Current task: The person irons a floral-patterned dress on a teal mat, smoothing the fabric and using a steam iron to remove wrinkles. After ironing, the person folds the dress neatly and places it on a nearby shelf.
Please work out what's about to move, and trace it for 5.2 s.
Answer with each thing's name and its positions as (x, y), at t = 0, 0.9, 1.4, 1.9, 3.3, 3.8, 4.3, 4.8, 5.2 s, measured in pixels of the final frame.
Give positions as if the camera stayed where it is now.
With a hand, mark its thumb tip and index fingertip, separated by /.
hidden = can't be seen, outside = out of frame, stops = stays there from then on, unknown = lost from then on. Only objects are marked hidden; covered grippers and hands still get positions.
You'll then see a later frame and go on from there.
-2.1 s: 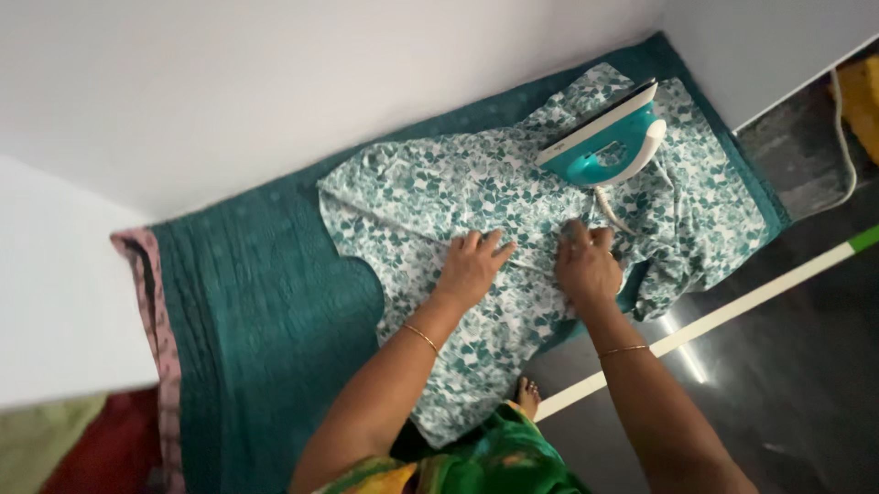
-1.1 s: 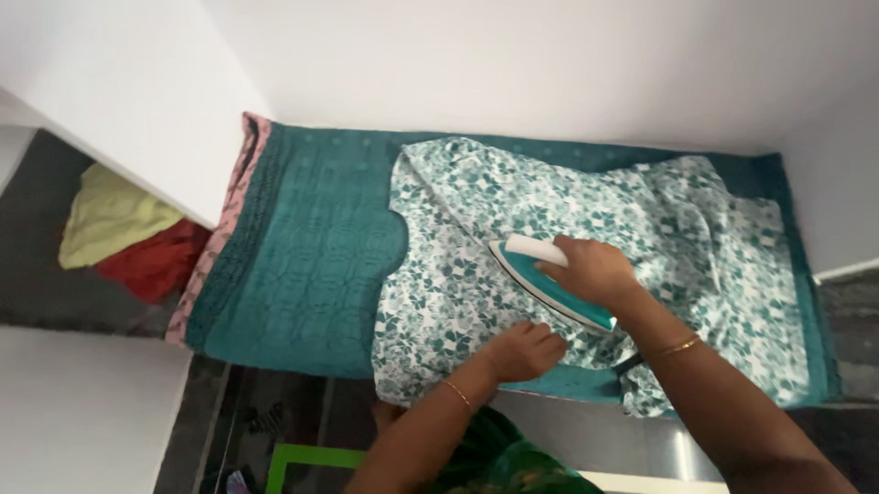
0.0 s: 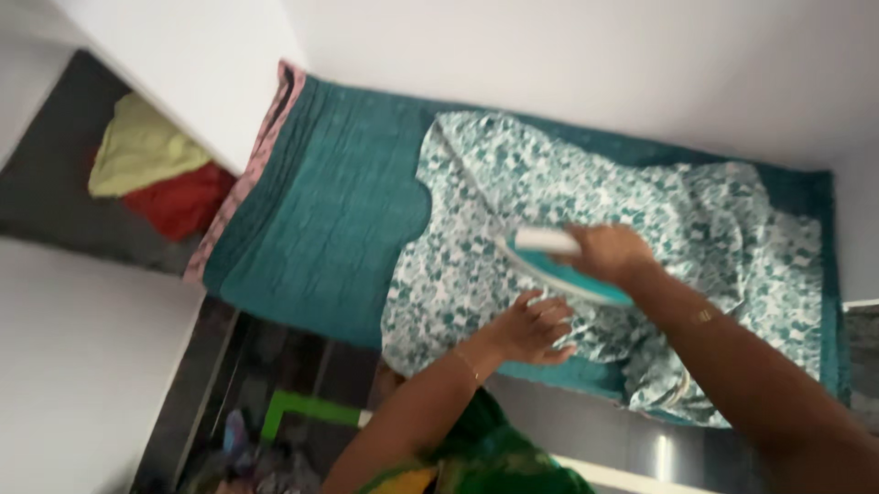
teal and white steam iron: (563, 268) (565, 258) (537, 206) (544, 275) (530, 283) (523, 265) (539, 250) (542, 248) (531, 244)
white and green floral dress: (584, 254) (586, 257) (589, 263) (592, 258) (597, 280) (589, 271) (598, 292) (604, 291) (606, 288)
left hand: (572, 346)/(567, 329) (539, 318)/(548, 318) (568, 308)/(590, 300) (530, 376)/(533, 368) (516, 172)/(513, 172) (519, 161)/(520, 161) (462, 160)/(447, 171) (479, 166)/(481, 173) (488, 186)/(472, 183)
right hand: (555, 261)/(563, 236) (559, 258)/(564, 239) (525, 189)/(550, 176) (543, 277)/(551, 257) (521, 256)/(551, 266) (514, 234)/(539, 240) (529, 213)/(561, 220) (530, 212)/(557, 218) (513, 213)/(543, 212)

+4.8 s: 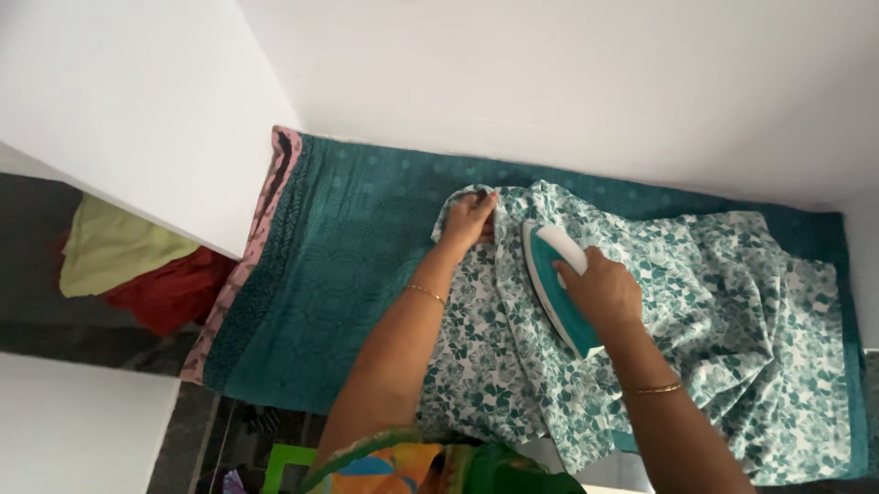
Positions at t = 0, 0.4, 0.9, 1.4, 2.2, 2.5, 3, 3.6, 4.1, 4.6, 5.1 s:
teal and white steam iron: (563, 287) (549, 282) (541, 264) (516, 289) (806, 319) outside outside outside stops
white and green floral dress: (632, 329) (634, 326) (629, 323) (631, 324) (610, 311) (598, 305) (608, 314) (608, 305) (592, 282) (717, 149) (582, 268)
left hand: (489, 202)/(491, 208) (500, 223)/(482, 220) (473, 210)/(465, 193) (446, 191)/(455, 174) (536, 329)/(500, 296) (538, 318)/(488, 303) (560, 300)/(549, 290) (442, 283)/(394, 272) (412, 211)/(401, 203) outside (521, 332)/(531, 263)
right hand: (556, 262)/(584, 264) (539, 264)/(568, 258) (531, 245)/(554, 236) (504, 278)/(522, 266) (798, 337)/(824, 331) outside outside (661, 255)/(674, 228) (672, 240)/(684, 218) outside (578, 307)/(575, 290)

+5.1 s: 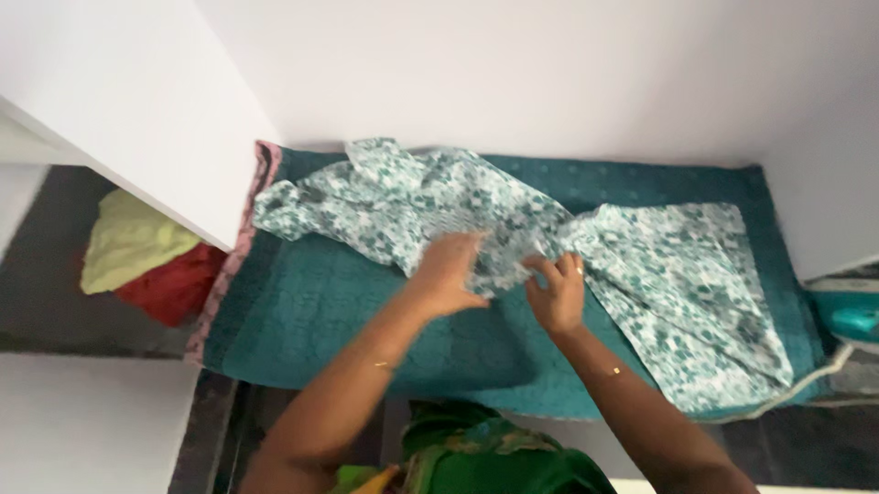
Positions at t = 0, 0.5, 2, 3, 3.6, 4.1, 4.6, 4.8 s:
white and green floral dress: (529, 240) (519, 261) (522, 241) (511, 231) (521, 222) (527, 227) (518, 225) (518, 223)
left hand: (479, 302)/(481, 238) (393, 197)/(403, 186) (505, 327)/(507, 319) (450, 288)/(450, 285) (461, 285)/(483, 277) (469, 280)/(478, 279) (475, 272)/(486, 268) (487, 282)/(494, 265)
right hand: (532, 278)/(526, 262) (655, 309)/(654, 271) (694, 342)/(697, 336) (710, 335)/(706, 327) (728, 325)/(706, 314) (511, 282)/(516, 274) (499, 278)/(499, 262) (500, 280)/(501, 264)

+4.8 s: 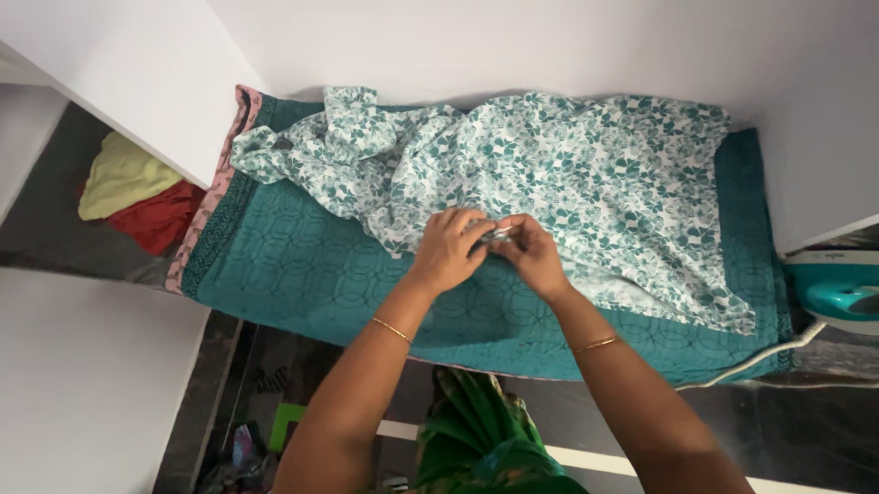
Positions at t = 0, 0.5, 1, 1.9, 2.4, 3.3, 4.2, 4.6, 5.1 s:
white and green floral dress: (522, 185) (528, 186) (538, 191) (533, 191) (533, 198) (533, 195) (511, 163) (578, 21) (523, 171)
left hand: (482, 245)/(491, 227) (500, 241)/(511, 236) (488, 241)/(498, 235) (482, 250)/(472, 246) (475, 270)/(472, 257) (461, 264)/(468, 252) (444, 218)/(443, 197) (449, 23)/outside (463, 251)/(477, 238)
right hand: (497, 244)/(500, 227) (579, 289)/(584, 261) (678, 324)/(711, 293) (711, 343)/(721, 331) (720, 339)/(721, 329) (729, 349)/(725, 336) (842, 194)/(838, 185) outside (785, 289)/(779, 283)

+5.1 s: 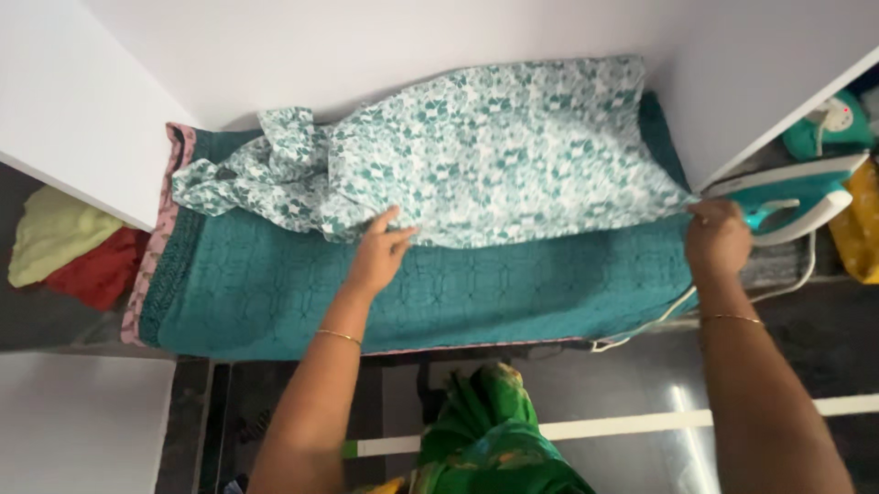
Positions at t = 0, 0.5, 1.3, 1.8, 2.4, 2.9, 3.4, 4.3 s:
teal and white steam iron: (786, 202) (786, 202) (791, 205) (659, 258) (630, 232) (585, 170) (521, 173) (403, 237)
white and green floral dress: (446, 158) (449, 183) (443, 191) stops
left hand: (407, 244)/(416, 228) (429, 281)/(421, 257) (627, 290)/(613, 249) (577, 321)/(559, 269) (575, 312)/(565, 268) (540, 316)/(522, 281) (475, 321)/(465, 284) (361, 229)/(355, 215)
right hand: (696, 215)/(691, 211) (624, 249)/(642, 234) (758, 233)/(777, 229) (629, 249)/(638, 230) (618, 225)/(625, 206) (564, 158)/(586, 146) (509, 146)/(536, 144) (391, 203)/(415, 203)

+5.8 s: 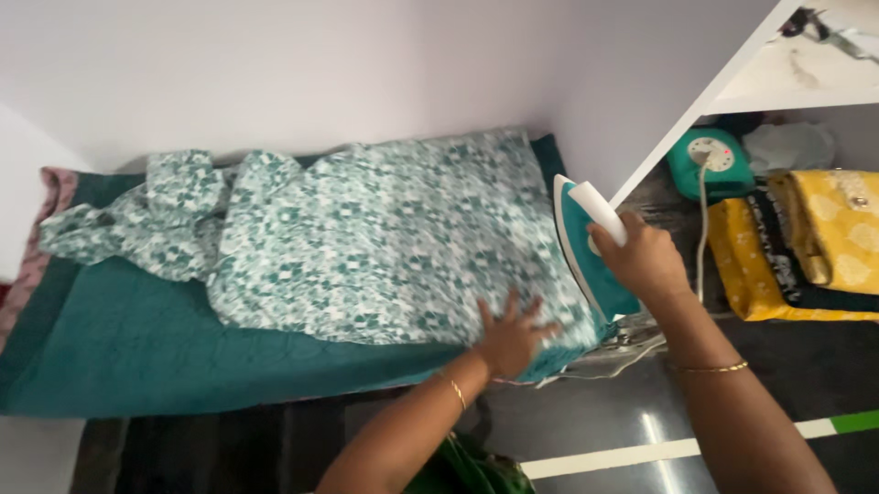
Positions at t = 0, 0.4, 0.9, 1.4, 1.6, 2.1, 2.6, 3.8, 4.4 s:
teal and white steam iron: (596, 247) (539, 286) (429, 274) (373, 310) (388, 310) (323, 262) (395, 253) (519, 307) (470, 230)
white and green floral dress: (357, 240) (382, 274) (345, 282) (317, 297) (343, 299) (316, 284) stops
left hand: (533, 346)/(558, 327) (503, 426)/(499, 375) (266, 340)/(252, 298) (279, 269)/(277, 235) (284, 238)/(286, 227) (287, 223)/(285, 205) (359, 269)/(337, 241) (472, 214)/(462, 183) (425, 162)/(420, 154)
right hand: (591, 230)/(617, 225) (526, 262)/(552, 261) (411, 251)/(441, 250) (355, 283)/(385, 277) (366, 278)/(398, 274) (300, 223)/(324, 226) (379, 222)/(408, 227) (506, 285)/(533, 283) (457, 200)/(480, 203)

